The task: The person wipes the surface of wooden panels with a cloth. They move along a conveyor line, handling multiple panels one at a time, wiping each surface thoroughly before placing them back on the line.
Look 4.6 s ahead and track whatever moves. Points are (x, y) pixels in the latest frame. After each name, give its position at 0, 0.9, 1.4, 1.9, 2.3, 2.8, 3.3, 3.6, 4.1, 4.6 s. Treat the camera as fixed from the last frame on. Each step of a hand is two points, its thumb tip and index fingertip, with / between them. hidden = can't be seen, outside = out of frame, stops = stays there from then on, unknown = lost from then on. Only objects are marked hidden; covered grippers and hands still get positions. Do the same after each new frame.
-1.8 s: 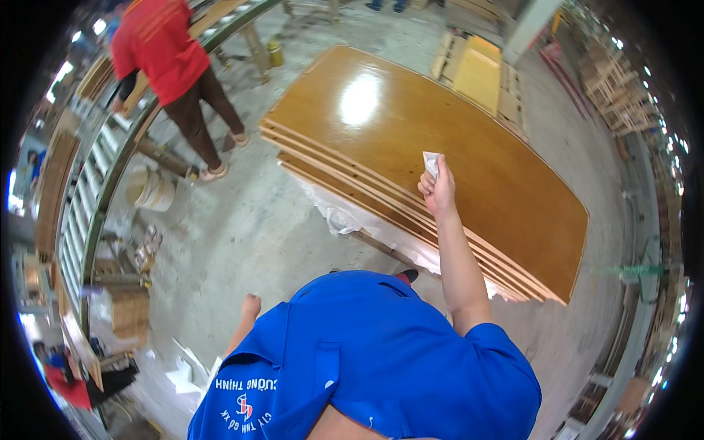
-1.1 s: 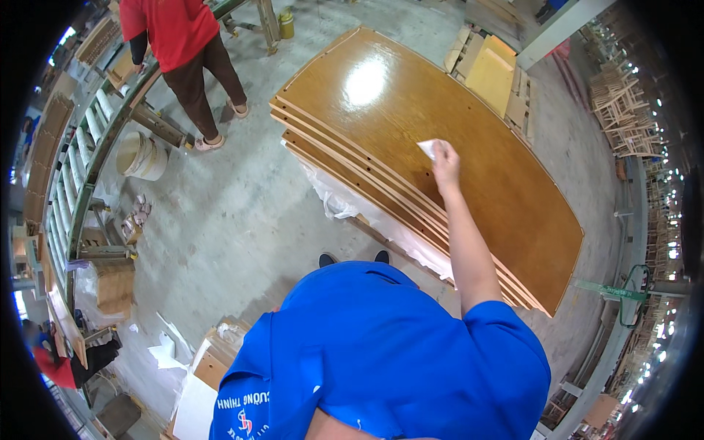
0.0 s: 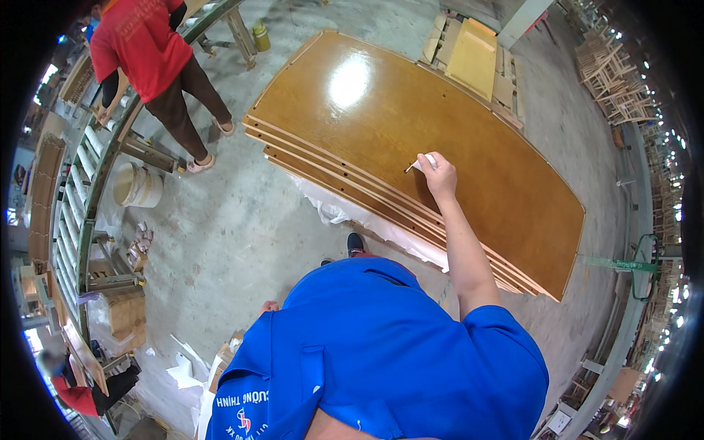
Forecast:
small white folded cloth: (424, 163) (453, 95) (457, 88) (453, 87) (262, 162) (184, 252) (125, 226) (124, 234) (103, 273) (101, 296)
left hand: (280, 296)/(280, 294) (296, 279)/(294, 281) (297, 264)/(295, 268) (280, 243)/(279, 247) (250, 286)/(251, 290) (242, 346)/(247, 348) (189, 309)/(194, 307) (183, 310)/(188, 310) (157, 330)/(162, 330) (154, 336)/(157, 335)
right hand: (421, 155)/(425, 158) (451, 87)/(455, 93) (455, 79)/(460, 88) (462, 84)/(445, 79) (266, 147)/(246, 160) (182, 245)/(176, 259) (123, 222)/(118, 233) (124, 232)/(122, 241) (100, 268)/(99, 276) (100, 295)/(100, 301)

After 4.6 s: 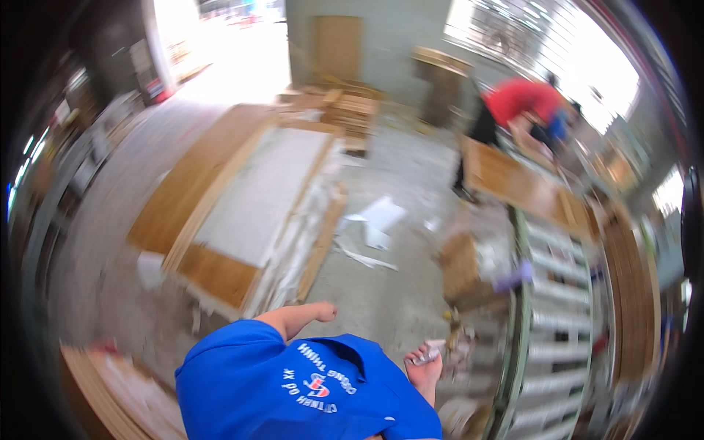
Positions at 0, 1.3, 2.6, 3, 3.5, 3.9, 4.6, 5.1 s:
small white folded cloth: (430, 351) (412, 315) (393, 380) (410, 395) (393, 378) (384, 379) (391, 387) (428, 364)
left hand: (335, 319)/(336, 317) (315, 345)/(312, 340) (292, 402)/(288, 395) (299, 393)/(297, 389) (297, 394)/(295, 389) (287, 401)/(283, 396) (288, 391)/(288, 388) (315, 357)/(316, 356)
right hand: (435, 349)/(430, 342) (413, 310)/(406, 309) (396, 375)/(388, 375) (413, 390)/(406, 389) (398, 374)/(389, 374) (389, 373)/(379, 374) (398, 383)/(389, 382) (433, 363)/(426, 358)

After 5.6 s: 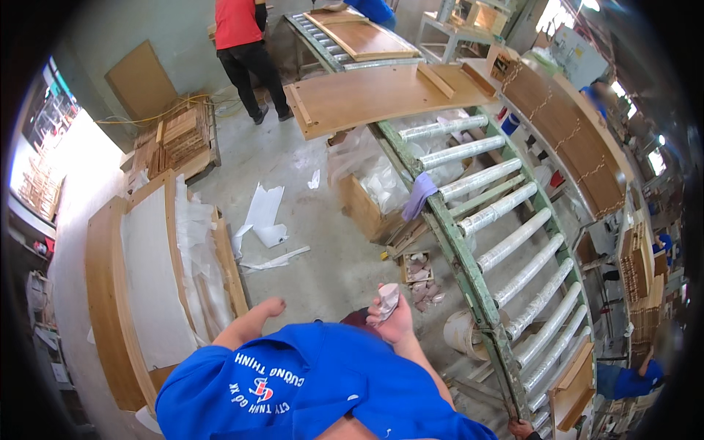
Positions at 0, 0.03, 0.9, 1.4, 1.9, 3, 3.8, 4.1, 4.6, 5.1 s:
small white folded cloth: (387, 299) (392, 294) (402, 211) (413, 232) (436, 371) (444, 321) (465, 353) (513, 384) (540, 389) (561, 353)
long varnished wooden panel with three cross rails: (391, 93) (391, 93) (384, 95) (401, 110) (448, 159) (492, 198) (491, 208) (505, 232) (517, 271) (517, 268)
left hand: (288, 304)/(289, 304) (291, 298)/(292, 298) (298, 116)/(302, 126) (332, 152)/(340, 162) (448, 229)/(454, 238) (474, 141)/(474, 133) (479, 141)/(475, 135) (482, 161)/(477, 153) (478, 199)/(470, 189) (505, 280)/(515, 259)
right hand: (399, 287)/(384, 282) (403, 283)/(388, 278) (413, 209)/(400, 200) (426, 233)/(415, 220) (444, 374)/(447, 360) (455, 322)/(450, 311) (475, 360)/(473, 350) (519, 387)/(518, 379) (544, 393)/(545, 388) (564, 352)/(562, 351)

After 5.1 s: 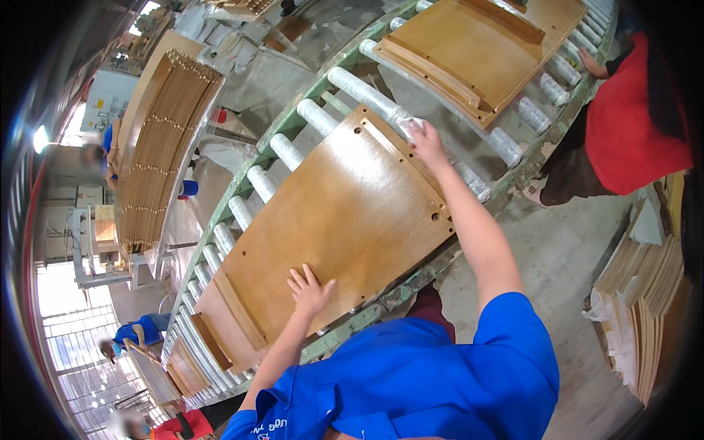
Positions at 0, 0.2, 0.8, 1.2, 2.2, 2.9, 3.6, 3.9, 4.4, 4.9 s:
small white folded cloth: (411, 128) (385, 120) (379, 123) (398, 142) (456, 189) (370, 102) (381, 113) (404, 132) (418, 144) (444, 174)
right hand: (408, 124)/(407, 123) (383, 116)/(390, 116) (374, 121)/(386, 126) (394, 142)/(406, 147) (462, 180)/(458, 186) (364, 102)/(377, 100) (375, 114)/(389, 112) (398, 133)/(413, 133) (410, 145)/(425, 145) (437, 173)/(451, 173)

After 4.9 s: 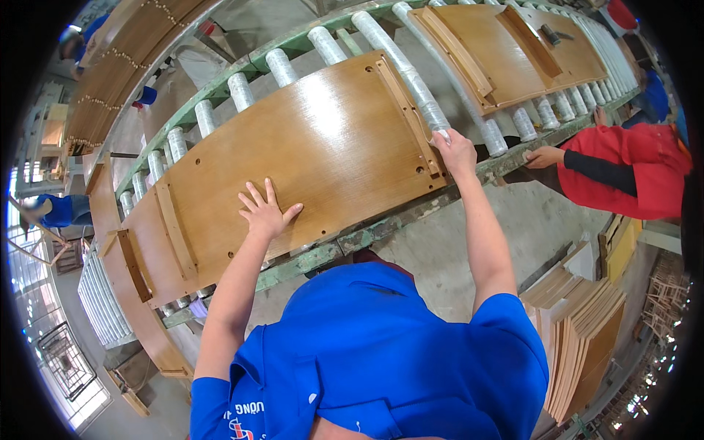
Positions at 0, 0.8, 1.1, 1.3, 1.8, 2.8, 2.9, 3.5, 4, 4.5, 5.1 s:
small white folded cloth: (440, 136) (459, 170) (438, 173) (362, 193) (204, 207) (189, 232) (195, 242) (202, 231) (180, 172) (180, 171) (190, 208)
left hand: (300, 208)/(266, 181) (273, 226)/(265, 209) (186, 261)/(174, 259) (181, 267)/(172, 265) unknown
right hand: (436, 133)/(445, 139) (457, 166)/(460, 166) (449, 170)/(439, 153) (367, 194)/(350, 184) (200, 200)/(204, 204) (188, 233)/(194, 229) (195, 244)/(199, 241) (201, 227)/(200, 227) (173, 173)/(184, 168) (174, 172)/(187, 167) (184, 209)/(196, 205)

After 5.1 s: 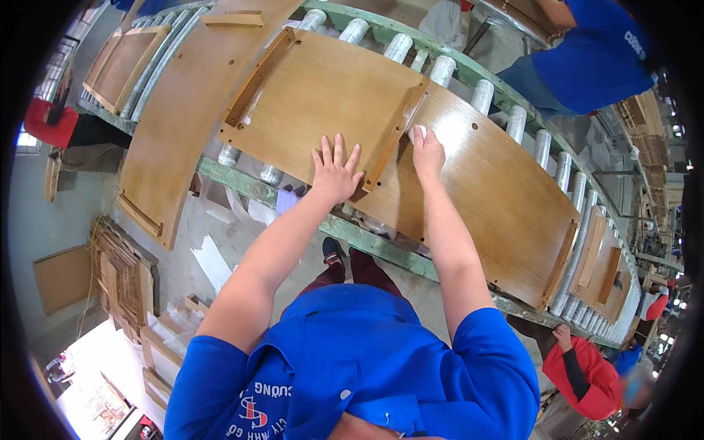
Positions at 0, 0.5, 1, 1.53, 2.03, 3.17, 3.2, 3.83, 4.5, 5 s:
small white folded cloth: (418, 132) (394, 185) (391, 190) (451, 226) (415, 160) (279, 96) (282, 91) (324, 37) (335, 31) (323, 45)
right hand: (417, 127)/(421, 136) (394, 178)/(399, 183) (390, 187)/(396, 190) (458, 224)/(447, 218) (420, 156)/(409, 148) (272, 99)/(285, 93) (275, 94)/(289, 88) (316, 36)/(331, 34) (327, 28)/(341, 28) (316, 41)/(330, 40)

